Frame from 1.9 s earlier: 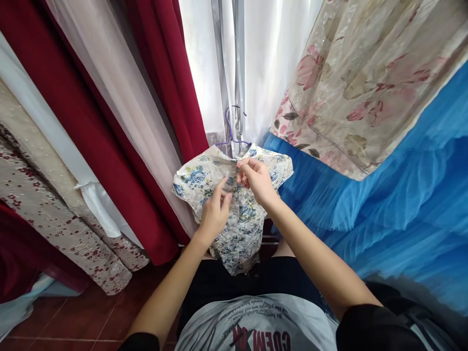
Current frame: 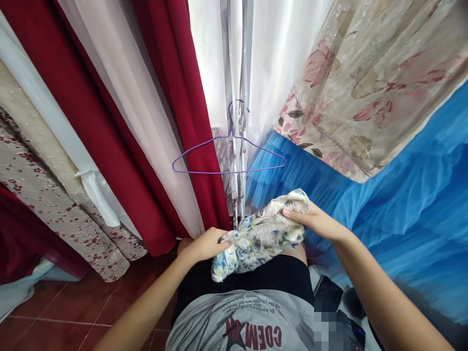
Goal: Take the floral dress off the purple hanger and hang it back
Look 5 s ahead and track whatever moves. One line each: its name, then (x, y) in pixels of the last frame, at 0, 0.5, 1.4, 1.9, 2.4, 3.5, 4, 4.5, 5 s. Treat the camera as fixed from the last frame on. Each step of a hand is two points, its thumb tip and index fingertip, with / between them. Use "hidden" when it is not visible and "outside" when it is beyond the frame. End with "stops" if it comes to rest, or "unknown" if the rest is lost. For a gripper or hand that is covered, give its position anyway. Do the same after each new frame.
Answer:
white and blue floral dress: (260, 239) (232, 214) (233, 200) (247, 200) (245, 199) (201, 272) (219, 225) (239, 195) (239, 202)
purple wire hanger: (230, 150) (230, 150) (236, 144) (236, 145) (236, 144) hidden hidden (248, 130) (250, 142)
left hand: (236, 245)/(227, 250) (187, 193)/(185, 193) (197, 154)/(195, 148) (188, 153)/(186, 155) (186, 174)/(188, 176) unknown
right hand: (283, 211)/(274, 205) (265, 187)/(256, 170) (276, 166)/(282, 152) unknown

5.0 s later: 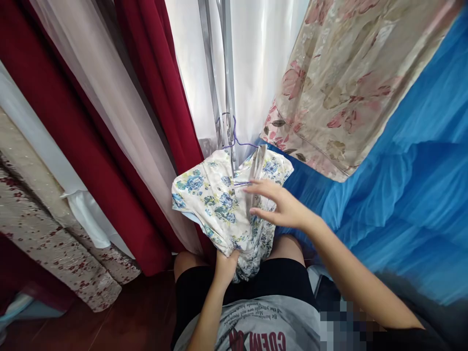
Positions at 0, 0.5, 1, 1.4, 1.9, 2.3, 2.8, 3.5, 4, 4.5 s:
white and blue floral dress: (233, 210) (227, 208) (231, 205) (231, 201) (236, 203) (240, 208) (237, 202) (271, 224) (246, 258) (256, 249)
left hand: (239, 248)/(232, 232) (236, 253)/(231, 237) (239, 245)/(233, 237) (245, 243)/(247, 250) (244, 225)/(246, 226) (239, 165)/(239, 167) (172, 177)/(174, 189) (255, 217)/(259, 222) (243, 226)/(249, 213) (225, 257)/(218, 259)
right hand: (253, 211)/(245, 192) (241, 225)/(246, 236) (245, 240)/(247, 248) (242, 208)/(245, 218) (243, 164)/(243, 172) (239, 171)/(243, 181) (239, 209)/(243, 217) (278, 223)/(281, 224) (245, 225)/(243, 238) (266, 209)/(276, 213)

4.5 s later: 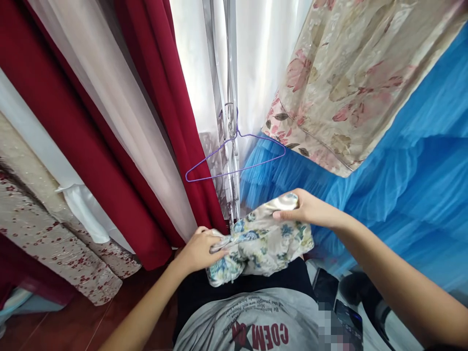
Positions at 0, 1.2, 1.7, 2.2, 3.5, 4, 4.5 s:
white and blue floral dress: (260, 244) (243, 199) (254, 199) (242, 202) hidden hidden (228, 208)
left hand: (228, 251)/(220, 252) (207, 157)/(198, 150) (191, 172)/(190, 172) (183, 179)/(185, 179) unknown
right hand: (272, 204)/(281, 207) (281, 163)/(287, 161) unknown

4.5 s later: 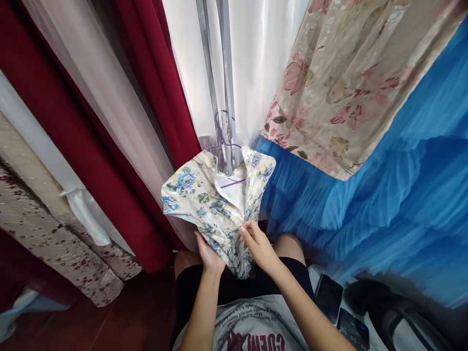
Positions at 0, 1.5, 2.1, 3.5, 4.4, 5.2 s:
white and blue floral dress: (225, 213) (226, 211) (227, 207) (243, 215) (268, 254) (237, 218)
left hand: (196, 229)/(216, 217) (236, 237)/(236, 241) (243, 244)/(245, 245) (211, 206)/(213, 207) (245, 273)/(245, 271) (208, 214)/(205, 220)
right hand: (242, 230)/(242, 232) (230, 229)/(234, 236) (228, 162)/(230, 167) (254, 217)/(258, 223) (292, 226)/(296, 230) (247, 154)/(247, 155)

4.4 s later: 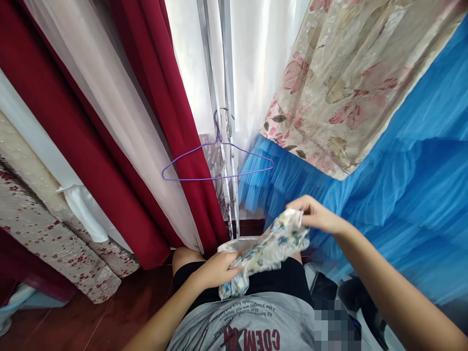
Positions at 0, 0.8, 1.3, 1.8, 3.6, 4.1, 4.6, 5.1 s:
white and blue floral dress: (265, 252) (235, 216) (229, 202) (231, 205) (233, 204) (233, 206) (230, 213) (234, 210)
purple wire hanger: (218, 156) (218, 156) (218, 156) (219, 151) (250, 143) (228, 144) (228, 150) (233, 152)
left hand: (242, 270)/(242, 268) (207, 212)/(203, 218) (170, 176)/(172, 176) (178, 156)/(175, 158) (196, 183)/(220, 187) (222, 221)/(217, 209) (227, 237)/(221, 222) (228, 247)/(223, 229)
right hand: (289, 224)/(293, 228) (246, 152)/(246, 153) (251, 153)/(247, 152) (286, 156)/(268, 167) (279, 177)/(285, 153) (273, 169)/(272, 138) (277, 175)/(272, 143) (238, 226)/(242, 236)

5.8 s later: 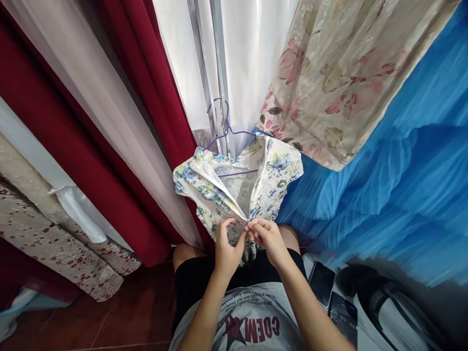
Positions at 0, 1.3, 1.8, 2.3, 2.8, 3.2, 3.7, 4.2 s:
white and blue floral dress: (238, 200) (236, 201) (232, 190) (263, 206) (252, 251) (256, 236) (222, 203) (228, 200)
left hand: (239, 233)/(235, 224) (235, 154)/(235, 159) (163, 176)/(167, 184) (237, 195)/(241, 198) (262, 227)/(265, 215) (225, 254)/(211, 256) (186, 183)/(177, 184) (204, 158)/(204, 150)
right hand: (249, 224)/(247, 232) (236, 159)/(238, 168) (237, 193)/(236, 199) (282, 213)/(284, 215) (265, 221)/(244, 231) (271, 216)/(277, 219) (246, 165)/(247, 167) (261, 169)/(267, 148)

